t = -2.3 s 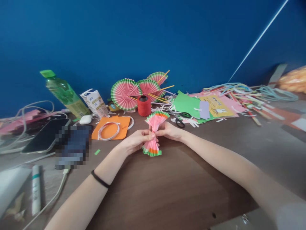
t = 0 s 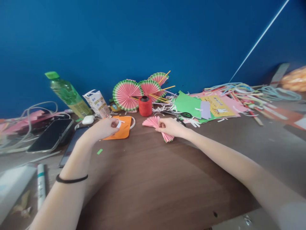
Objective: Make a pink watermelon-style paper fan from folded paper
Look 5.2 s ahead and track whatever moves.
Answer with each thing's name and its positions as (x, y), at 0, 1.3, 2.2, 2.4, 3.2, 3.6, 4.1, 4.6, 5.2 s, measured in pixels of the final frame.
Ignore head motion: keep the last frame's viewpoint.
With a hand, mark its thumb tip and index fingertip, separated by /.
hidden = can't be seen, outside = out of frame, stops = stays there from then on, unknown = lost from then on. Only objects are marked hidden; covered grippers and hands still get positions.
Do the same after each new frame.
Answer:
pink pleated paper with green edges: (159, 127) (153, 125) (153, 125) (153, 125) (153, 125) (153, 125) (153, 125) (158, 127) (153, 139)
thin white tape roll: (115, 125) (143, 132) (143, 131) (143, 132) (135, 131) (135, 130) (122, 118) (122, 120) (122, 123)
white strip of double-sided tape: hidden hidden hidden hidden (148, 126) (146, 126) (137, 145) (151, 109) (144, 107)
left hand: (120, 130)/(117, 130) (149, 135)/(151, 130) (149, 133)/(147, 138) (145, 133)/(147, 138) (137, 129)/(134, 136) (138, 128)/(136, 134) (125, 118)/(129, 120) unknown
right hand: (156, 130)/(161, 129) (153, 126)/(145, 125) (150, 130)/(154, 128) (152, 127)/(157, 127) (153, 126)/(152, 119) (152, 127)/(152, 125) (154, 148)/(151, 158) (161, 129)/(151, 113) (155, 140)/(147, 109)

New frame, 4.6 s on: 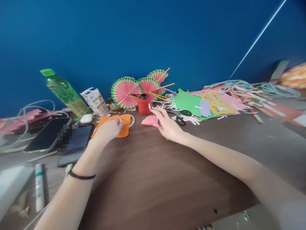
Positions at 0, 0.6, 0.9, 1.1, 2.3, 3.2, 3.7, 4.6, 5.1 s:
pink pleated paper with green edges: (157, 125) (152, 137) (153, 144) (148, 138) (154, 134) (157, 126) (158, 126) (162, 128) (161, 128)
white strip of double-sided tape: (150, 107) (143, 105) (137, 115) (146, 109) (161, 127) hidden hidden (167, 127) (168, 125)
right hand: (160, 127)/(151, 111) (154, 138)/(146, 107) (155, 139)/(142, 114) (157, 116)/(153, 104) (161, 116)/(157, 110) (158, 128)/(160, 128) (161, 129)/(164, 129) (167, 124)/(154, 114) (167, 123)/(158, 106)

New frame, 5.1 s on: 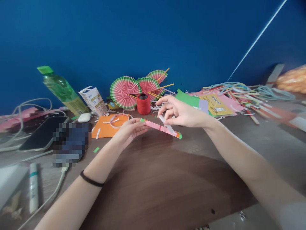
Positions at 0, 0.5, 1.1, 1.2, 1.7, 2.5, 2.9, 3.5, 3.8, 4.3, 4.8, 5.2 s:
white strip of double-sided tape: (167, 125) (170, 124) hidden hidden hidden (167, 112) (156, 130) (156, 127) (156, 127) (156, 126) (156, 125) (156, 124)
left hand: (146, 123)/(144, 122) (145, 123)/(143, 122) (144, 118)/(144, 119) (145, 117)/(146, 119) (150, 123)/(145, 112) (148, 122)/(146, 120) (154, 127)/(155, 125) (151, 126)/(158, 125) (151, 126)/(158, 125) (153, 126)/(159, 124) (156, 124)/(157, 123) (151, 121)/(153, 119)
right hand: (166, 123)/(157, 106) (165, 116)/(160, 102) (161, 125)/(161, 124) (160, 126)/(160, 127) (160, 130)/(157, 135) (170, 112)/(162, 103) (158, 128)/(158, 123) (158, 126)/(158, 121) (157, 126)/(158, 122) (159, 126)/(158, 122) (155, 125)/(159, 120) (161, 126)/(160, 121)

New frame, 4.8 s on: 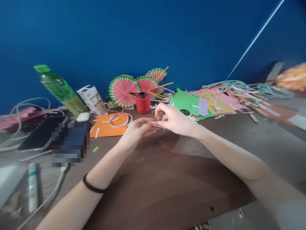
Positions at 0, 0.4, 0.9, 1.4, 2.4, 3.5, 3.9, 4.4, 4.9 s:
pink pleated paper with green edges: (159, 125) (163, 124) (162, 122) (162, 122) (160, 130) (155, 129) (155, 135) stops
white strip of double-sided tape: (155, 123) (155, 122) (153, 120) (153, 121) (151, 124) (150, 129) hidden hidden hidden
left hand: (155, 122)/(156, 121) (150, 120)/(152, 118) (146, 120)/(150, 118) (147, 120)/(151, 119) (145, 121)/(149, 118) (142, 129)/(148, 122) (154, 136)/(151, 141) (157, 136)/(151, 143) (151, 137)/(146, 142)
right hand: (155, 124)/(158, 119) (160, 125)/(159, 120) (159, 121)/(161, 122) (159, 121)/(161, 122) (158, 130)/(160, 132) (159, 131)/(163, 136) (156, 137)/(160, 141) (155, 136)/(158, 139) (154, 139)/(158, 141)

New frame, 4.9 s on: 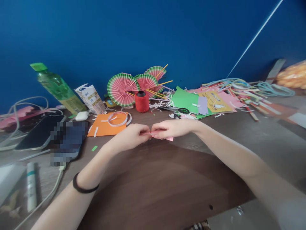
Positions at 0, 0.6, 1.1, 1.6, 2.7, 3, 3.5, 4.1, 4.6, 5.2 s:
left hand: (150, 136)/(145, 141) (154, 136)/(149, 143) (150, 135)/(147, 137) (148, 129)/(145, 133) (148, 129)/(149, 134) (148, 129)/(149, 133) (149, 129)/(149, 131) stops
right hand: (153, 138)/(157, 139) (155, 139)/(158, 143) (154, 139)/(156, 142) (151, 134)/(157, 138) (154, 134)/(156, 139) (153, 133)/(157, 138) (153, 131)/(158, 136) (152, 132)/(159, 136) (152, 130)/(159, 136) (155, 131)/(156, 136)

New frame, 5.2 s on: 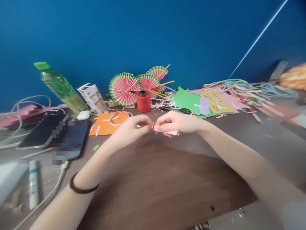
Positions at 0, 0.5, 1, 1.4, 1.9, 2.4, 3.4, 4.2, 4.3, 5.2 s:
pink pleated paper with green edges: (154, 128) (155, 128) (158, 122) (160, 128) (156, 131) (150, 120) (148, 121) (150, 120) stops
white strip of double-sided tape: hidden hidden (139, 120) (111, 115) (116, 114) (112, 117) stops
left hand: (150, 127)/(153, 130) (150, 126)/(149, 131) (131, 119)/(130, 122) (107, 112)/(111, 114) (121, 116)/(122, 108) (148, 126)/(152, 120) (147, 118)/(148, 119) (150, 120)/(150, 122) (150, 121)/(151, 122) (151, 120)/(150, 125)
right hand: (157, 130)/(158, 136) (158, 132)/(158, 137) (163, 126)/(162, 131) (166, 130)/(165, 134) (160, 133)/(160, 136) (154, 125)/(151, 127) (152, 124)/(151, 121) (153, 126)/(151, 122) stops

